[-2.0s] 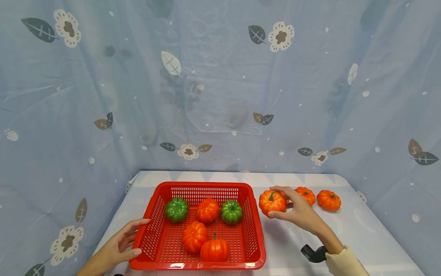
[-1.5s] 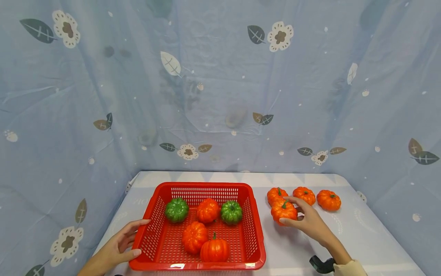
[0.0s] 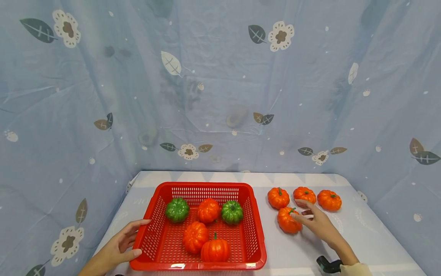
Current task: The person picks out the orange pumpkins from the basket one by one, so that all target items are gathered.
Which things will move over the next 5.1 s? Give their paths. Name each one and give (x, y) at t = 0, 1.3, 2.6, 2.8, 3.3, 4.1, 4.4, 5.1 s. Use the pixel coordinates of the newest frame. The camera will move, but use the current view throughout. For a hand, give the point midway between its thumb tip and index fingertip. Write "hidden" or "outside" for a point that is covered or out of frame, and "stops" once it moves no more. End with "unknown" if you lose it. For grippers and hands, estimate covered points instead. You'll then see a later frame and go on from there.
orange toy pumpkin: (215, 250) (215, 250) (215, 252) (215, 251) (213, 249) (213, 242) (216, 229) (239, 207)
right hand: (292, 208) (241, 199) (210, 245) (210, 248) (208, 247) (207, 242) (210, 228) (235, 206)

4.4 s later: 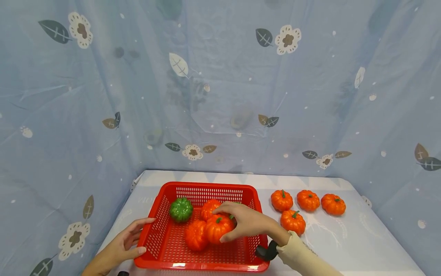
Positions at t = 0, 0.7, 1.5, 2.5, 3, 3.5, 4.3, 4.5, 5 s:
orange toy pumpkin: (219, 229) (242, 208) (273, 204) (314, 209) (324, 216) (327, 222) (322, 223) stops
right hand: (214, 227) (239, 206) (272, 202) (314, 207) (324, 214) (327, 219) (322, 221) (322, 221) (321, 206)

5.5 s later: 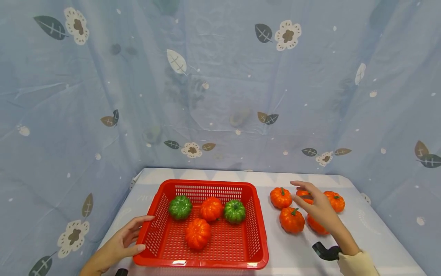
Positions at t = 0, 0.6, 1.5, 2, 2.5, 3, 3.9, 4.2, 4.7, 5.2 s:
orange toy pumpkin: (198, 234) (198, 234) (198, 234) (197, 234) (194, 229) (198, 227) (209, 215) (217, 206) (233, 200) (248, 196)
right hand: (290, 190) (248, 187) (193, 226) (193, 238) (186, 229) (193, 232) (203, 217) (212, 205) (229, 199) (245, 194)

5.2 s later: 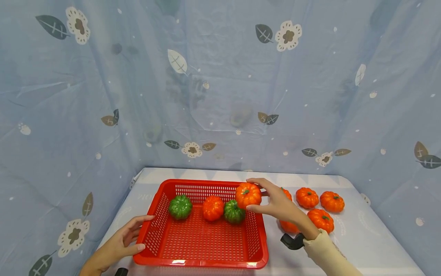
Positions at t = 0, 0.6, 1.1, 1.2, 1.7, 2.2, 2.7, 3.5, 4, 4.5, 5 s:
orange toy pumpkin: (248, 196) (271, 196) (295, 200) (300, 202) (325, 211) (344, 215) (348, 221) (346, 225) stops
right hand: (245, 194) (270, 194) (294, 198) (299, 199) (324, 207) (345, 211) (351, 216) (348, 220) (349, 216) (343, 198) (306, 184)

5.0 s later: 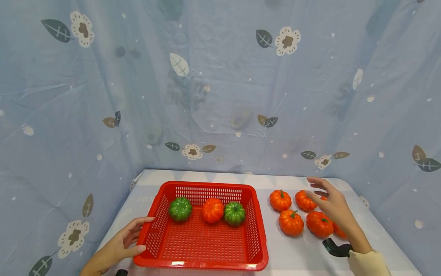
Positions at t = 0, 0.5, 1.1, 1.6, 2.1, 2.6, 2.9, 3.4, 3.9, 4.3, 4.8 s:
orange toy pumpkin: (213, 211) (213, 211) (213, 211) (213, 211) (212, 210) (207, 213) (203, 214) (204, 212) (205, 210) (207, 210) (209, 209)
right hand: (305, 186) (275, 182) (242, 183) (214, 191) (204, 209) (204, 214) (201, 214) (196, 206) (201, 210) stops

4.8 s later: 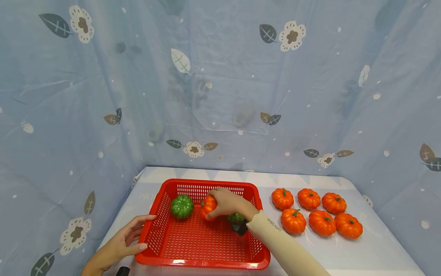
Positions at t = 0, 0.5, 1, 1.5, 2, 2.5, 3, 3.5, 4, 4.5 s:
orange toy pumpkin: (211, 207) (212, 201) (220, 197) (233, 195) (246, 196) (258, 200) (277, 209) (291, 222) (303, 242) (303, 248)
right hand: (205, 207) (205, 200) (214, 196) (228, 194) (242, 193) (256, 197) (275, 206) (289, 219) (300, 238) (299, 244)

